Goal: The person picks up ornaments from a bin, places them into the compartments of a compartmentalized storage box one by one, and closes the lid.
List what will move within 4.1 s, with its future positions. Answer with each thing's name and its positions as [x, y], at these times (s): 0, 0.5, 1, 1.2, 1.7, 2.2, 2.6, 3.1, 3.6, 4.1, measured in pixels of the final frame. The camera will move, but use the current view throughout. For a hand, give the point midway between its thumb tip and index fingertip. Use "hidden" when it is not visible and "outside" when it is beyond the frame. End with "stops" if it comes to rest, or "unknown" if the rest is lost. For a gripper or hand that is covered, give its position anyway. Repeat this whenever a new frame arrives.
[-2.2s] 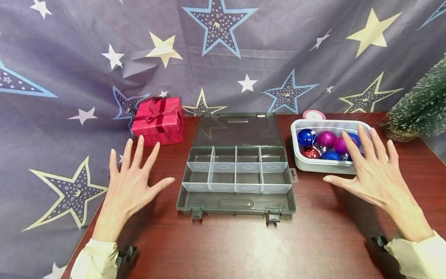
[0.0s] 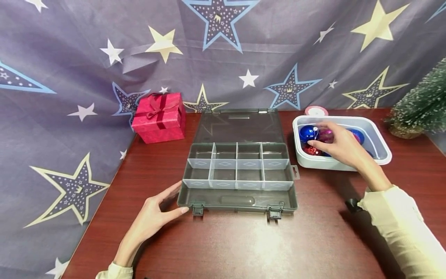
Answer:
shiny blue ball ornament: [308, 133] [308, 134] [308, 131] [304, 131] [288, 138] [281, 144] [281, 145] [274, 154] stops
right hand: [307, 134] [306, 133] [307, 131] [304, 131] [287, 137] [278, 142] [277, 143] [282, 141] [304, 137] [337, 137]

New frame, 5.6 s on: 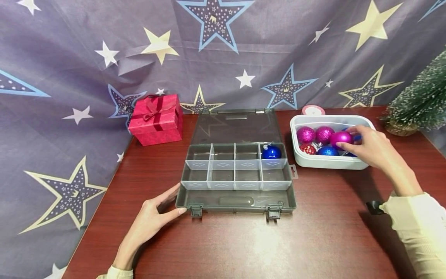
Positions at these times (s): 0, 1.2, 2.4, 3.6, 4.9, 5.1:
smooth magenta ball ornament: [341, 140] [323, 135] [280, 138] [252, 145] [246, 155] [246, 155]
right hand: [337, 137] [321, 135] [277, 136] [248, 143] [290, 134] [304, 133]

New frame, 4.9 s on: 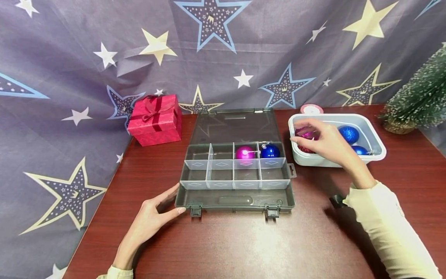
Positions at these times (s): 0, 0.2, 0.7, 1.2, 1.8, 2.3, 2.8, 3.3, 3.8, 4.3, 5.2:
glittery pink ball ornament: [325, 137] [325, 137] [325, 137] [325, 137] [323, 138] [321, 134] [310, 130] [286, 133] [258, 135] [238, 138] [221, 154]
right hand: [288, 133] [303, 132] [321, 135] [319, 133] [318, 135] [317, 131] [308, 129] [284, 130] [255, 133] [235, 137] [229, 140]

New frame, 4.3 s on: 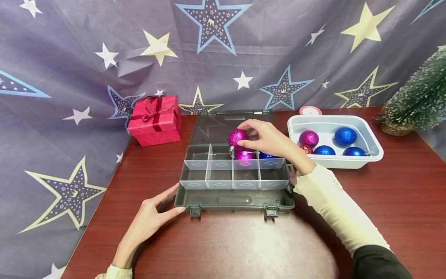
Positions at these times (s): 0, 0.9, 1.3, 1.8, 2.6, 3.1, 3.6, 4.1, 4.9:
glittery pink ball ornament: [238, 139] [220, 154] stops
glittery pink ball ornament: [309, 139] [309, 139] [309, 139] [309, 139] [309, 139] [309, 139] [303, 137] [304, 135] [296, 124]
right hand: [234, 137] [228, 140] [249, 138] [287, 133] [308, 134] [304, 136] [302, 136] [303, 135] [300, 124]

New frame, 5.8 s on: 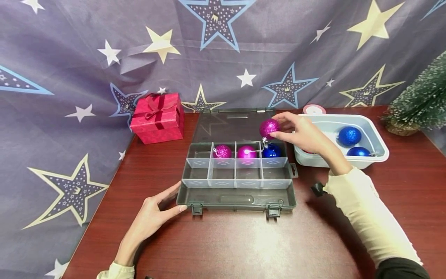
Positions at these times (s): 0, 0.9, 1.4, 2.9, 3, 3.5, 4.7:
glittery pink ball ornament: [269, 129] [240, 133] [224, 135] [202, 146] [201, 147] [202, 153] [202, 153]
right hand: [267, 127] [236, 131] [221, 134] [200, 141] [201, 141] [206, 142] [290, 131]

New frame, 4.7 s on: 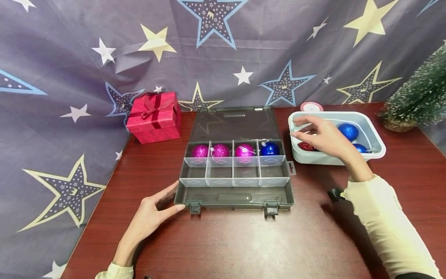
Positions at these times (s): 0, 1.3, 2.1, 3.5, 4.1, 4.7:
red patterned ball ornament: [305, 146] [305, 146] [304, 143] [299, 137] [281, 150] [270, 170]
right hand: [287, 129] [302, 143] [299, 145] [300, 135] [279, 148] [275, 153]

